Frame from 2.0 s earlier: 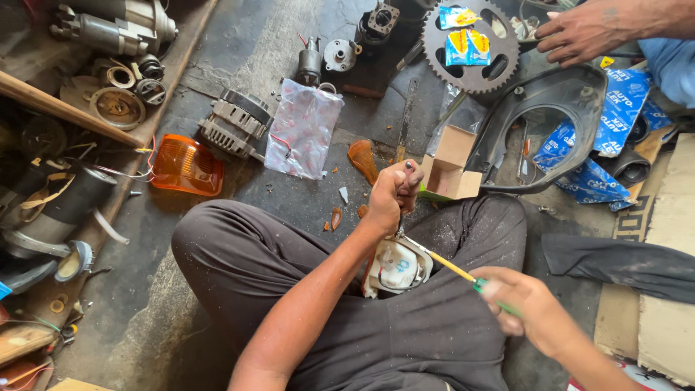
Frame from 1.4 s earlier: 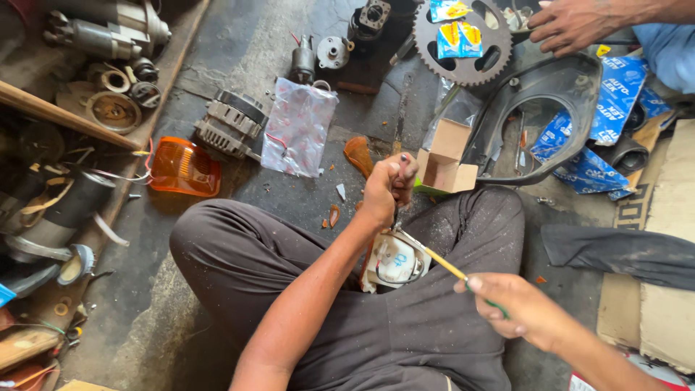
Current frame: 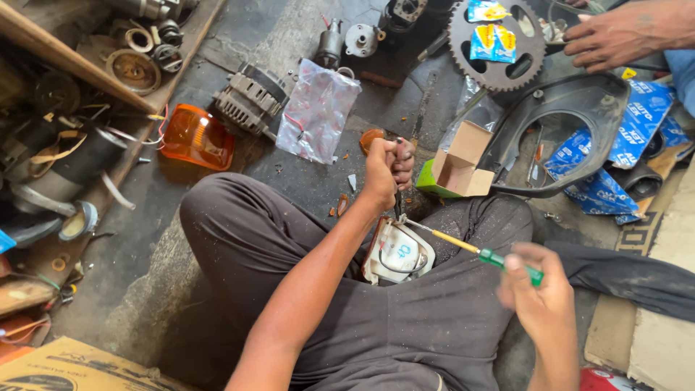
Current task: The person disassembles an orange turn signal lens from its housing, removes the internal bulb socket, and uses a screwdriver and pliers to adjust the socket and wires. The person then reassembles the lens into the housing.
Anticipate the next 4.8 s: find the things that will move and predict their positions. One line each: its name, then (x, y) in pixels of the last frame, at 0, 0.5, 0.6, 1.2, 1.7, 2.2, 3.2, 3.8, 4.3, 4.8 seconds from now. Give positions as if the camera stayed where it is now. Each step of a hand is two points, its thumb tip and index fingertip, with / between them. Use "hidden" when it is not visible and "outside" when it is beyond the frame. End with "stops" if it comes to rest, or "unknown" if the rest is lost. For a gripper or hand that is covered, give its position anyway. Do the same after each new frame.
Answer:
green-handled screwdriver with yellow shaft: (475, 250) (474, 252) (474, 249) (472, 249) (476, 244) (473, 253) (476, 243) (477, 237) (480, 230) (478, 242)
left hand: (391, 141)/(399, 157) (390, 141)/(398, 157) (388, 140)/(397, 156) (386, 138)/(394, 155) (382, 137)/(397, 155) (380, 137)/(395, 155) (373, 136)/(389, 154) stops
right hand: (511, 261)/(511, 255) (499, 262)/(505, 255) (498, 269)/(508, 261) (503, 263)/(505, 254) (512, 269)/(524, 251) (466, 236)/(459, 233) (461, 239)/(476, 234) (462, 228)/(471, 218) (458, 234)/(470, 222) (466, 228)/(467, 223)

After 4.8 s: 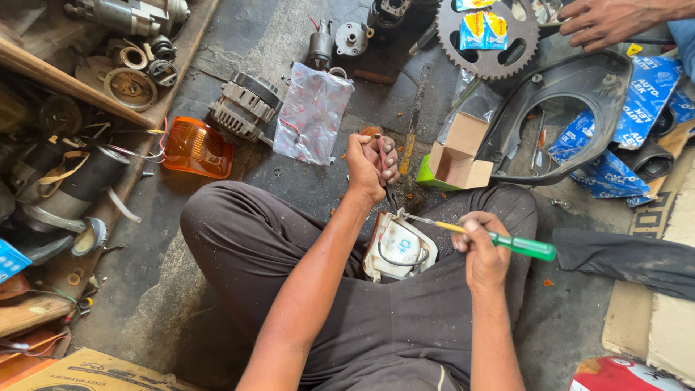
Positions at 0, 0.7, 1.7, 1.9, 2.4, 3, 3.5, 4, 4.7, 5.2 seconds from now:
green-handled screwdriver with yellow shaft: (480, 235) (498, 244) (430, 233) (446, 227) (466, 208) (453, 212) (451, 214) (446, 216) (437, 216) (435, 220)
red-handled pliers: (384, 173) (381, 170) (362, 156) (358, 157) (356, 156) (378, 178) (365, 171) (377, 191) (375, 172) (365, 174)
turn signal with white housing and orange lens: (399, 247) (398, 246) (400, 259) (406, 243) (433, 229) (425, 241) (422, 257) (409, 258) (400, 251) (397, 248)
left hand: (366, 135)/(383, 151) (361, 132)/(378, 147) (373, 130)/(355, 113) (360, 139)/(352, 116) (332, 152)/(333, 85) (377, 204)/(349, 97) (350, 173)/(355, 112) (376, 192)/(399, 132) (378, 160)/(388, 129) (368, 141)/(370, 125)
right hand: (467, 221)/(468, 216) (471, 225)/(470, 219) (407, 255)/(410, 231) (418, 228)/(424, 216) (458, 214)/(442, 209) (444, 221)/(427, 216) (441, 226)/(422, 225) (432, 227)/(416, 225) (422, 225)/(410, 225) (417, 226)/(405, 226)

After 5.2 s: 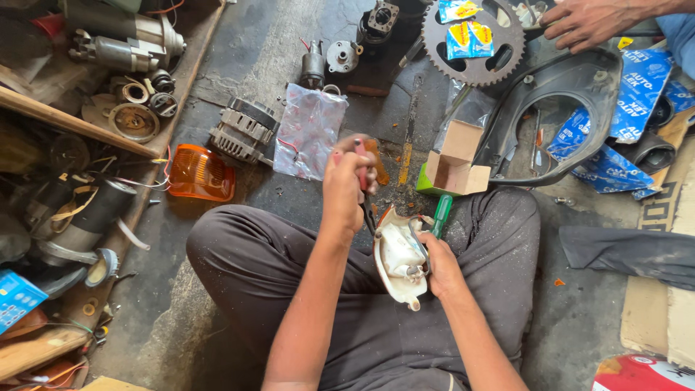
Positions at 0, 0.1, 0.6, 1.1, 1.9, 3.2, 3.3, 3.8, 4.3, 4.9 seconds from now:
green-handled screwdriver with yellow shaft: (438, 227) (439, 228) (478, 244) (463, 253) (437, 252) (412, 244) (418, 246) (422, 264) (416, 285) (416, 282)
red-handled pliers: (363, 189) (358, 192) (358, 203) (344, 210) (345, 207) (364, 193) (371, 194) (371, 206) (360, 234) (363, 244)
turn signal with white housing and orange lens: (402, 257) (399, 256) (390, 261) (383, 255) (389, 252) (394, 264) (394, 271) (414, 284) (397, 292) (396, 291)
left hand: (362, 157)/(363, 141) (356, 154)/(362, 150) (353, 168)/(353, 164) (342, 180)/(339, 180) (338, 170)/(338, 170) (347, 170)/(357, 152) (361, 184)/(367, 148) (363, 212)/(360, 152) (353, 252)/(346, 177) (352, 255)/(371, 212)
right hand: (420, 234)/(408, 235) (419, 235)/(408, 237) (473, 229)/(471, 227) (493, 249)/(462, 254) (453, 250)/(439, 249) (385, 259)/(405, 246) (393, 261)/(416, 255) (395, 283)/(423, 269) (390, 287)/(414, 268) (387, 284)/(412, 263)

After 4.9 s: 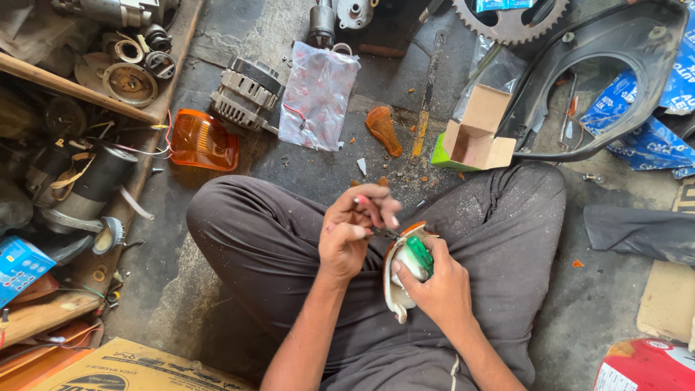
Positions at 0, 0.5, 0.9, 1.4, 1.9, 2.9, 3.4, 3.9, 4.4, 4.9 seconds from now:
green-handled screwdriver with yellow shaft: (426, 262) (424, 258) (423, 257) (422, 258) (421, 255) (507, 287) (478, 286) (488, 285) (491, 290) (492, 293)
red-handled pliers: (371, 223) (362, 223) (397, 198) (409, 210) (403, 209) (403, 218) (373, 229) (375, 198) (401, 212) (390, 209)
turn signal with white housing and orange lens: (404, 270) (404, 269) (403, 270) (403, 270) (404, 270) (402, 260) (400, 255) (426, 257) (430, 261) (431, 263)
left hand: (359, 233)/(381, 188) (345, 236)/(365, 200) (400, 151)/(417, 134) (454, 153)/(449, 156) (439, 140)/(436, 147) (427, 197)/(428, 200) (380, 190)/(381, 170) (376, 210)/(353, 150) (405, 216)/(402, 170) (387, 208)/(383, 166)
right hand: (395, 263)/(422, 241) (396, 257)/(422, 238) (394, 259)/(421, 235) (395, 260)/(418, 238) (395, 260)/(419, 238) (554, 316)/(551, 294) (401, 304)/(397, 245) (428, 275)/(445, 243) (426, 278)/(450, 248) (429, 285)/(456, 252)

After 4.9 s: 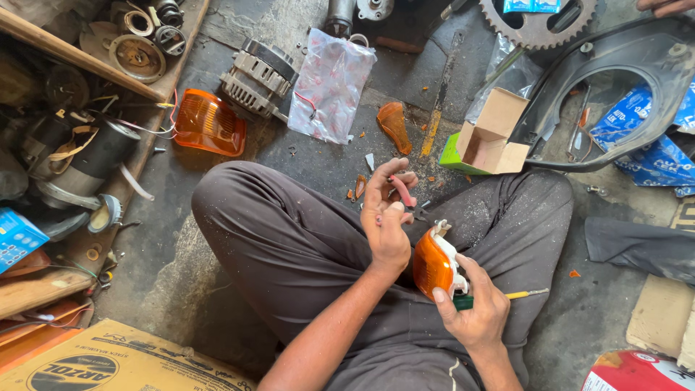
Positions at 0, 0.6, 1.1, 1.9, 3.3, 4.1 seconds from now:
green-handled screwdriver with yellow shaft: (497, 298) (497, 296) (489, 300) (556, 288) (534, 256) (512, 245)
red-handled pliers: (402, 206) (423, 197) (428, 193) (437, 197) (440, 200) (433, 203)
turn signal with white housing and orange lens: (438, 264) (438, 264) (439, 253) stops
left hand: (399, 206)/(398, 163) (420, 189)/(425, 153) (425, 190)/(430, 167) (425, 178)/(432, 168) (424, 181)/(444, 168) (417, 184)/(434, 171)
right hand: (435, 286)/(463, 255) (434, 284)/(463, 254) (413, 269)/(449, 241) (663, 346)/(580, 323) (585, 258)/(561, 261) (552, 246)/(535, 256)

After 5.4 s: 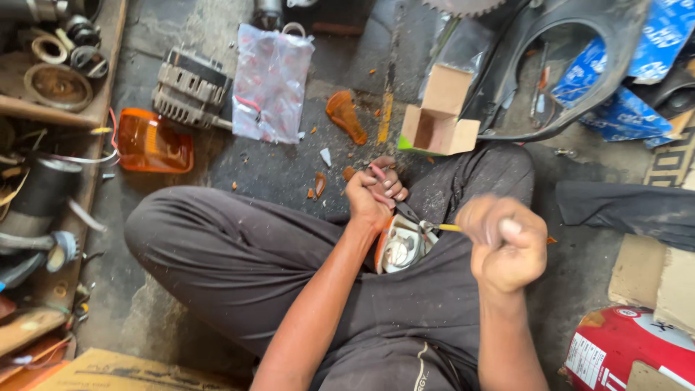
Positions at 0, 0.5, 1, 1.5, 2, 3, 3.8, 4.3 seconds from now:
green-handled screwdriver with yellow shaft: (476, 230) (481, 231) (477, 264) (484, 315) (440, 219) (416, 226) (421, 239) (424, 227)
red-handled pliers: (392, 195) (371, 163) (389, 191) (405, 215) (323, 178) (330, 186) stops
turn signal with white housing and orange lens: (403, 244) (397, 243) (396, 266) (399, 279) (351, 224) (357, 217) (359, 214) (358, 210)
left hand: (370, 176)/(388, 161) (377, 165)/(387, 142) (409, 222)/(418, 221) (424, 230)/(422, 229) (357, 164)/(362, 160) (373, 161)/(373, 161) stops
right hand: (516, 228)/(498, 246) (500, 229)/(520, 225) (492, 276)/(513, 268) (492, 347)/(506, 324) (452, 240)/(453, 216) (427, 242)/(429, 223) (440, 242)/(425, 225) (456, 237)/(460, 219)

